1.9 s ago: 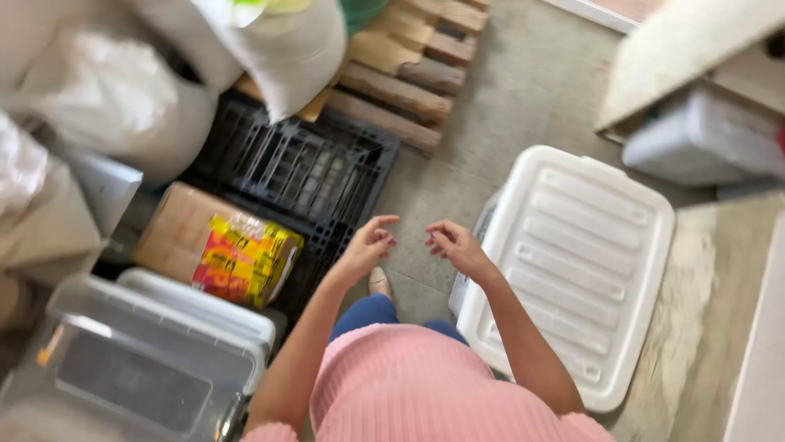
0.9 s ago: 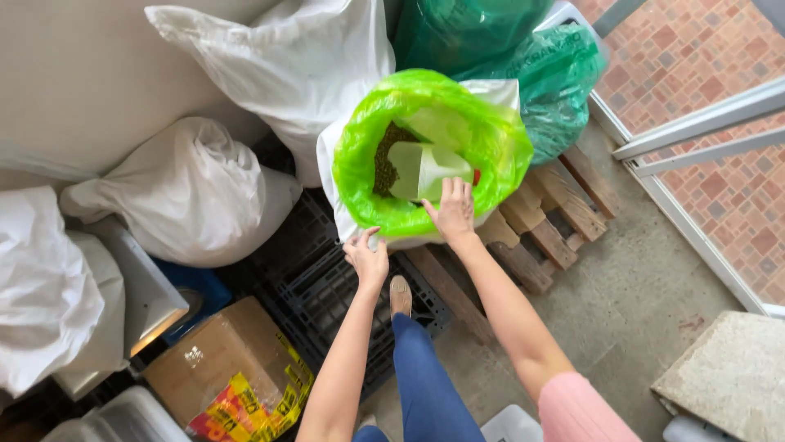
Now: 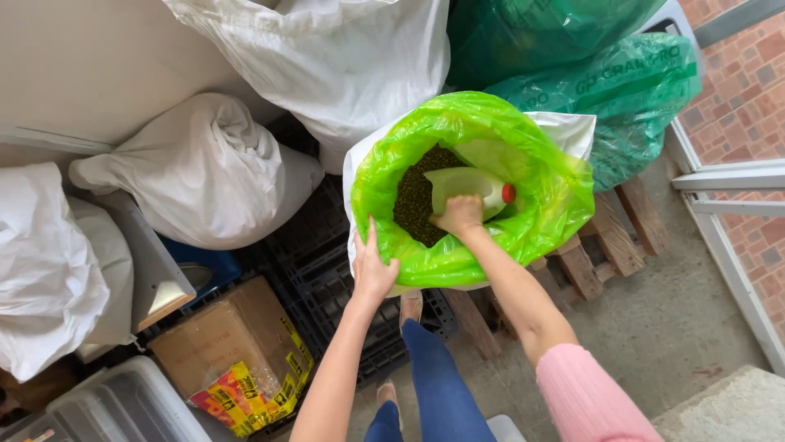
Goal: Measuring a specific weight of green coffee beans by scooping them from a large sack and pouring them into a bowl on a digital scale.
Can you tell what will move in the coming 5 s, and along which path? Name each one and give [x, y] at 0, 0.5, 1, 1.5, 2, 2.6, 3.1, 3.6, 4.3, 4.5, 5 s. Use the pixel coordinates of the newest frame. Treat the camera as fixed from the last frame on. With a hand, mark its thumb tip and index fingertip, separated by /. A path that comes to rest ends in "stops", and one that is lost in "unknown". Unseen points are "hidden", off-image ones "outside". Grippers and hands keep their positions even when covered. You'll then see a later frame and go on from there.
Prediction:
white plastic jug scoop with red cap: [469, 192] [463, 202] [459, 201] [399, 341] outside outside outside outside outside outside outside
left hand: [394, 268]/[371, 214] [395, 268]/[373, 214] [398, 256]/[374, 206] [301, 390]/[305, 342] outside outside outside outside outside outside outside
right hand: [424, 222]/[453, 212] [457, 209]/[473, 209] [494, 205]/[504, 214] [461, 322]/[478, 320] outside outside outside outside outside outside outside

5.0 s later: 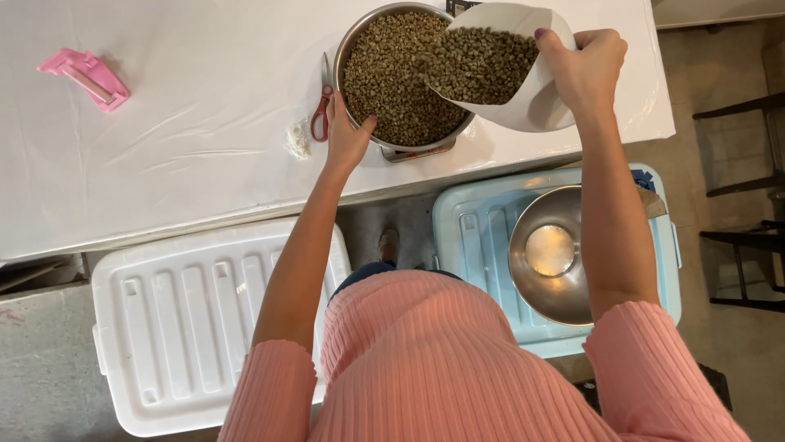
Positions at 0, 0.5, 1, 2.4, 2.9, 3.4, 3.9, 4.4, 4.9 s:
white plastic jug scoop with red cap: [505, 68] [504, 72] [498, 78] [494, 69] [499, 77] [505, 99] [497, 88] stops
left hand: [374, 114]/[334, 89] [385, 137]/[340, 100] [384, 136]/[344, 100] [387, 140]/[353, 100] [384, 138]/[354, 101] [416, 96]/[404, 61] [453, 57]/[472, 40] [412, 56]/[420, 29] [396, 64]/[406, 50]
right hand: [543, 39]/[586, 64] [542, 42]/[585, 71] [540, 52]/[579, 84] [539, 46]/[577, 78] [557, 58]/[577, 96] [537, 80]/[550, 110] [534, 69]/[555, 102] [542, 69]/[573, 102] [542, 72]/[569, 106]

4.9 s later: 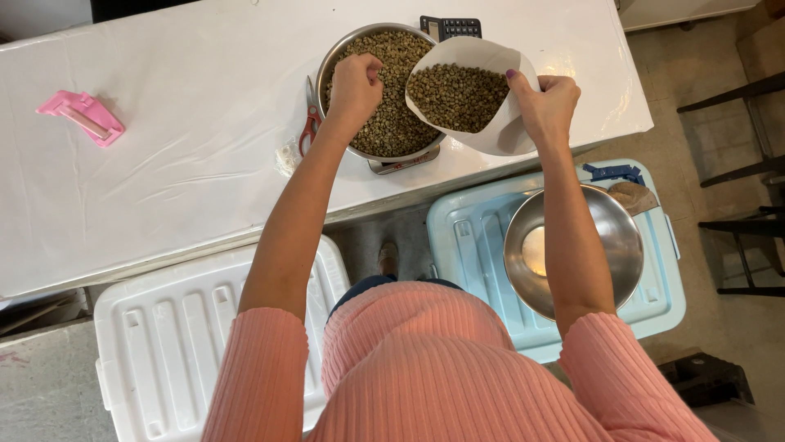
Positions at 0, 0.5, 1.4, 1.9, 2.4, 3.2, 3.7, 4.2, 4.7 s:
white plastic jug scoop with red cap: [473, 96] [473, 105] [468, 95] [472, 105] [466, 104] [464, 100] [460, 104] [448, 114] [420, 219]
left hand: [374, 81]/[383, 67] [394, 104]/[394, 95] [413, 76]/[431, 56] [377, 103]/[396, 61] [411, 83]/[424, 87] [416, 75]/[428, 58] [395, 66]/[413, 49] [371, 96]/[379, 92] [352, 217]/[355, 212]
right hand: [511, 77]/[541, 106] [514, 86]/[523, 98] [501, 76]/[536, 103] [510, 86]/[539, 113] [500, 86]/[526, 114] [500, 80]/[533, 109] [505, 88]/[537, 117] [503, 112]/[506, 138] [467, 209]/[476, 231]

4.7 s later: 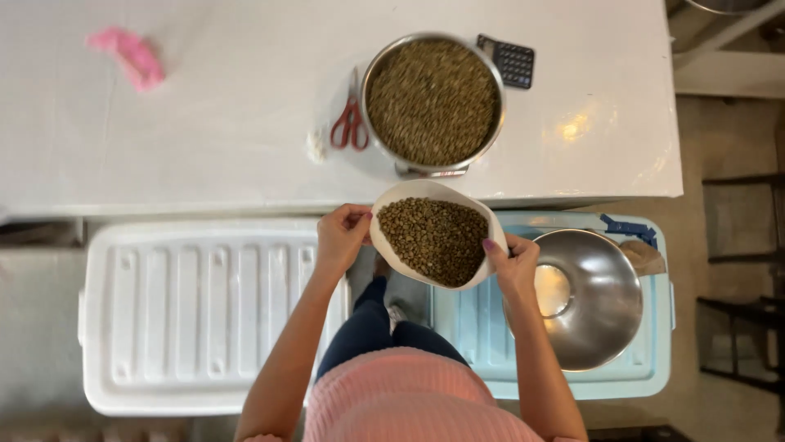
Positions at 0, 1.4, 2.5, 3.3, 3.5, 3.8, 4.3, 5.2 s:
white plastic jug scoop with red cap: [437, 235] outside outside outside outside hidden hidden hidden
left hand: [370, 217]/[373, 212] outside outside outside outside outside outside [368, 173]/[371, 173]
right hand: [485, 235]/[489, 259] outside outside outside outside outside outside [462, 221]/[461, 210]

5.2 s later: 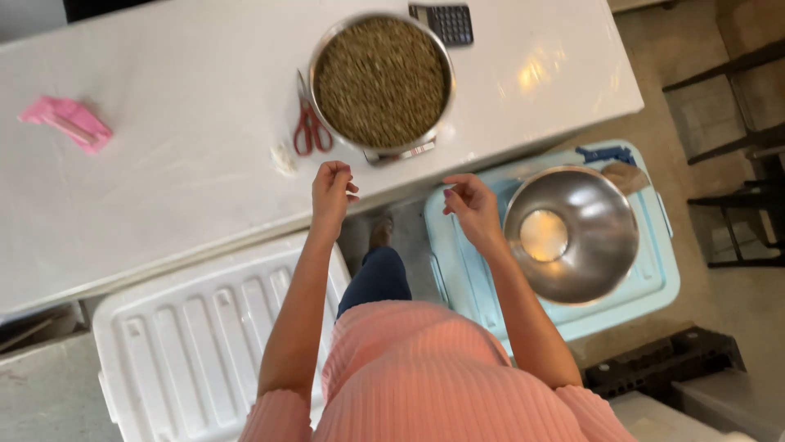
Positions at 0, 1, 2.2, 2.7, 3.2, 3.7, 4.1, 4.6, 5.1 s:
smaller stainless steel bowl: [381, 82] [395, 122] [519, 98] [531, 139] [537, 245] [514, 252] [517, 260] [535, 271] [570, 279]
left hand: [346, 172]/[348, 171] [329, 47]/[334, 73] [510, 6]/[498, 14] [524, 53]/[519, 65] [537, 174]/[535, 185] [518, 199]/[515, 208] [512, 214]/[510, 218] [515, 233]/[512, 233] [525, 255]/[521, 253]
right hand: [448, 192]/[445, 182] [477, 91]/[462, 108] [609, 90]/[591, 105] [631, 148]/[607, 166] [609, 281]/[588, 290] [577, 285]/[566, 291] [588, 288]/[583, 294] [612, 271]/[612, 277] [648, 253]/[651, 262]

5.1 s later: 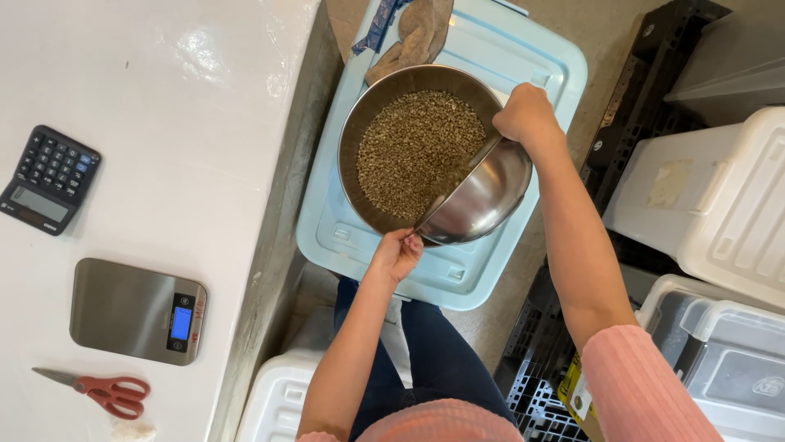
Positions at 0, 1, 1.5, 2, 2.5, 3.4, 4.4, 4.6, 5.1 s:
smaller stainless steel bowl: [476, 190] [466, 206] [287, 260] [42, 370] [46, 358] [52, 355] stops
left hand: [413, 230]/[406, 235] [401, 241]/[404, 249] [247, 350]/[240, 341] outside [82, 425]/[77, 424] outside/[137, 432] [193, 422]/[181, 420] stops
right hand: [504, 121]/[517, 123] [545, 194]/[549, 170] [393, 214]/[394, 205] [103, 289]/[102, 277] [93, 280]/[91, 269] [224, 299]/[202, 298] [275, 336]/[264, 326] [274, 338]/[263, 331] [273, 337]/[265, 332]

